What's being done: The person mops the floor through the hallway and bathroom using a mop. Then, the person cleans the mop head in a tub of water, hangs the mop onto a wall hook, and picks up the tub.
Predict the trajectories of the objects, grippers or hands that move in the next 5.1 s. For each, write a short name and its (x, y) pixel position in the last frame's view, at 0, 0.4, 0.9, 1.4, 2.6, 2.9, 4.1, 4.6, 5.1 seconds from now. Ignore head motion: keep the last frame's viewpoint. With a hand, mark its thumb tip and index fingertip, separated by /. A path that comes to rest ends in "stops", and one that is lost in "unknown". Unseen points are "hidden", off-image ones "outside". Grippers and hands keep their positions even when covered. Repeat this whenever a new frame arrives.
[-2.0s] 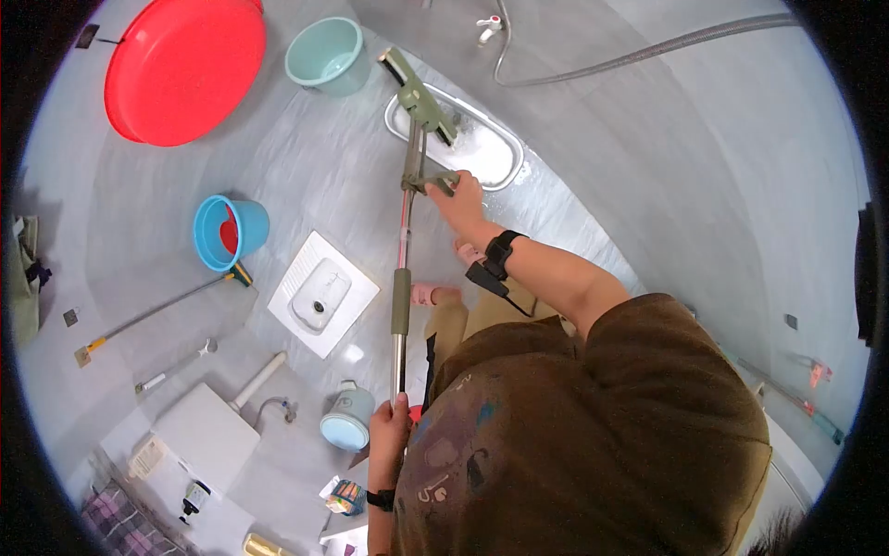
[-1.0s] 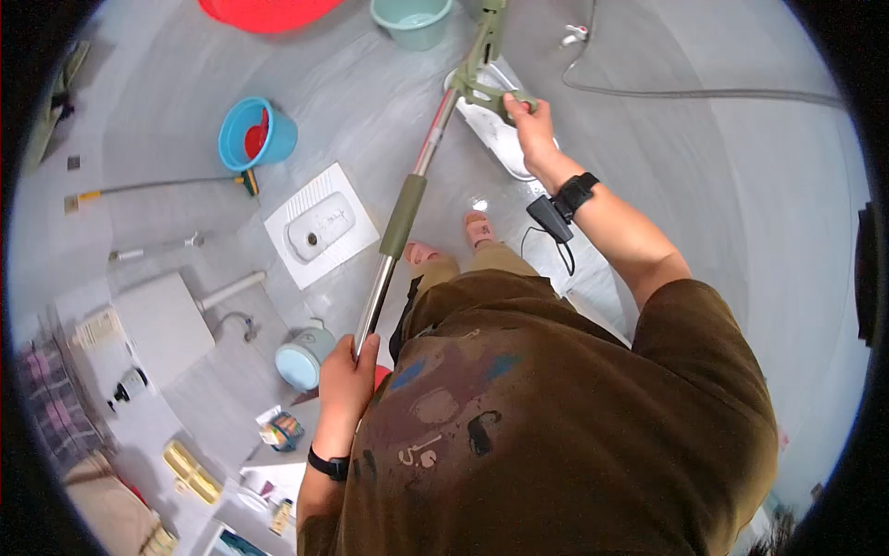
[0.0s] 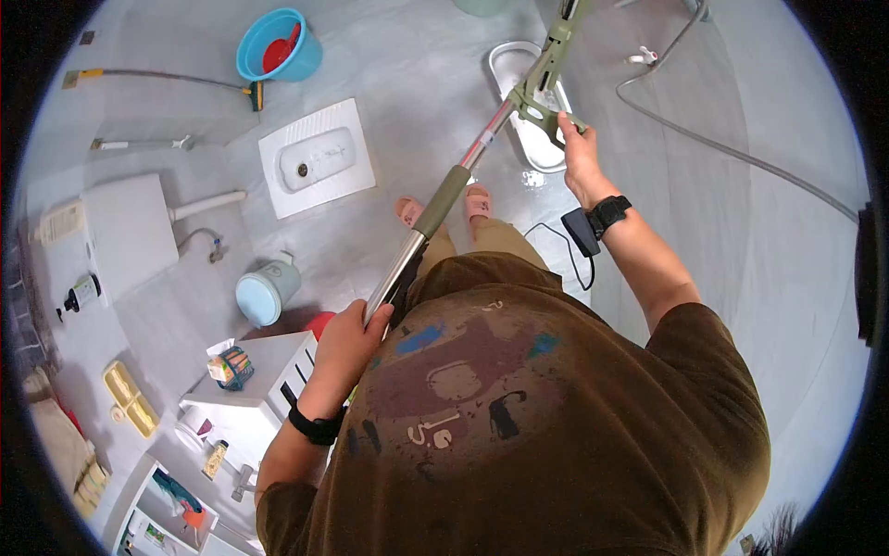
green mop with steel handle: (443, 199) (444, 200) (441, 202) (443, 212) (460, 153) (586, 233) (670, 444) (680, 452) (678, 444)
left hand: (389, 304)/(362, 321) (390, 306)/(366, 320) (387, 309)/(364, 321) (387, 336)/(363, 348) (385, 233)/(418, 214) (627, 309)/(667, 253) (663, 432)/(672, 413) (577, 190)/(560, 181) (578, 200)/(561, 193)
right hand: (560, 109)/(568, 123) (559, 109)/(566, 123) (556, 113)/(562, 127) (575, 87)/(563, 106) (477, 183)/(479, 177) (575, 254)/(585, 236) (678, 428)/(667, 418) (688, 435)/(677, 428) (683, 426)/(675, 422)

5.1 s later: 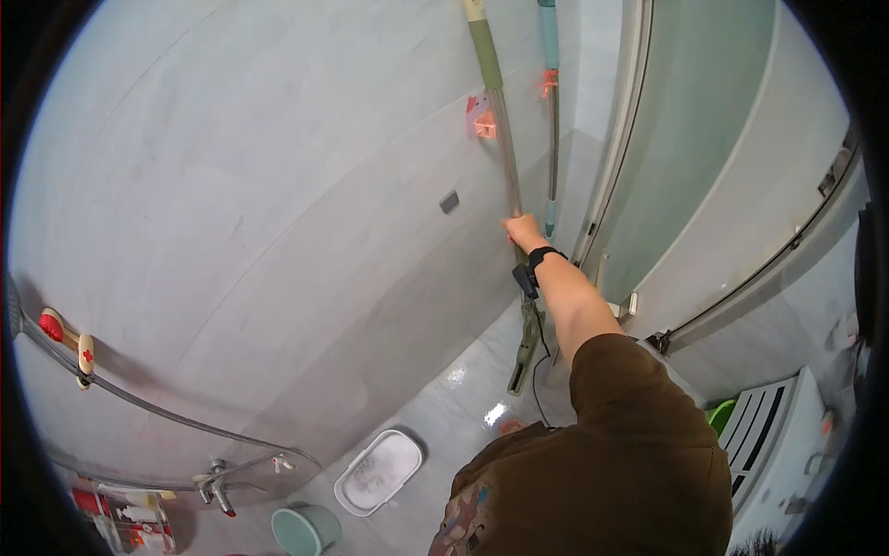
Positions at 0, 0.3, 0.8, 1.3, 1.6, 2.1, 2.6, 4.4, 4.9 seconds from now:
green mop with steel handle: (520, 220) (486, 196) (394, 314) (344, 522) stops
left hand: (410, 500)/(416, 504) (416, 510)/(422, 515) outside outside outside outside outside outside unknown
right hand: (502, 216)/(508, 226) (501, 215)/(507, 223) (488, 207)/(490, 212) (499, 346)/(505, 337) (480, 459)/(477, 446) (458, 479)/(457, 469) (384, 492)/(384, 486) (220, 428)/(213, 404) unknown

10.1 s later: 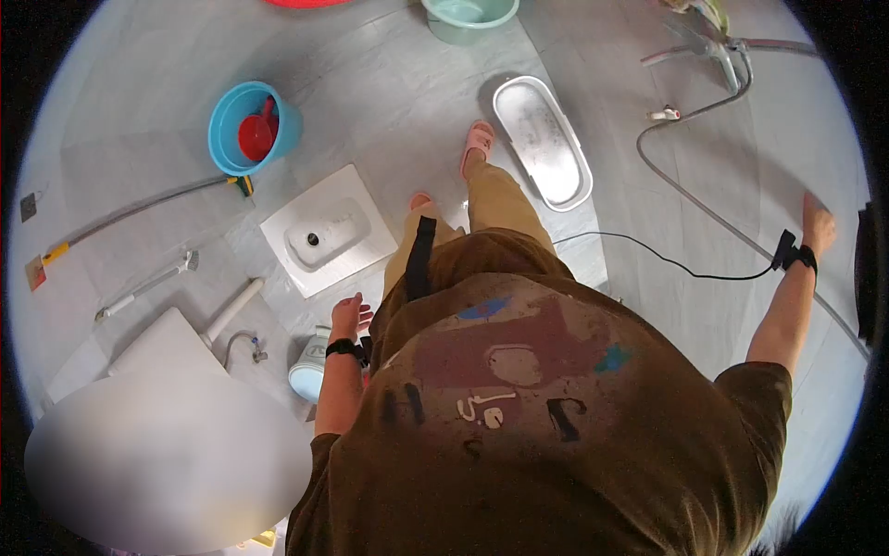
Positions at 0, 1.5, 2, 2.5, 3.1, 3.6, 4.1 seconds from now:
left hand: (359, 290)/(362, 297) (423, 244)/(418, 251) (437, 265)/(430, 272) (432, 265)/(423, 269) (433, 294)/(427, 298) (409, 285)/(407, 291) (410, 318)/(406, 321)
right hand: (810, 189)/(823, 210) (807, 186)/(821, 204) (807, 184)/(821, 205) (814, 187)/(827, 213) (810, 182)/(824, 205) (801, 176)/(816, 191) (589, 216)/(602, 204)

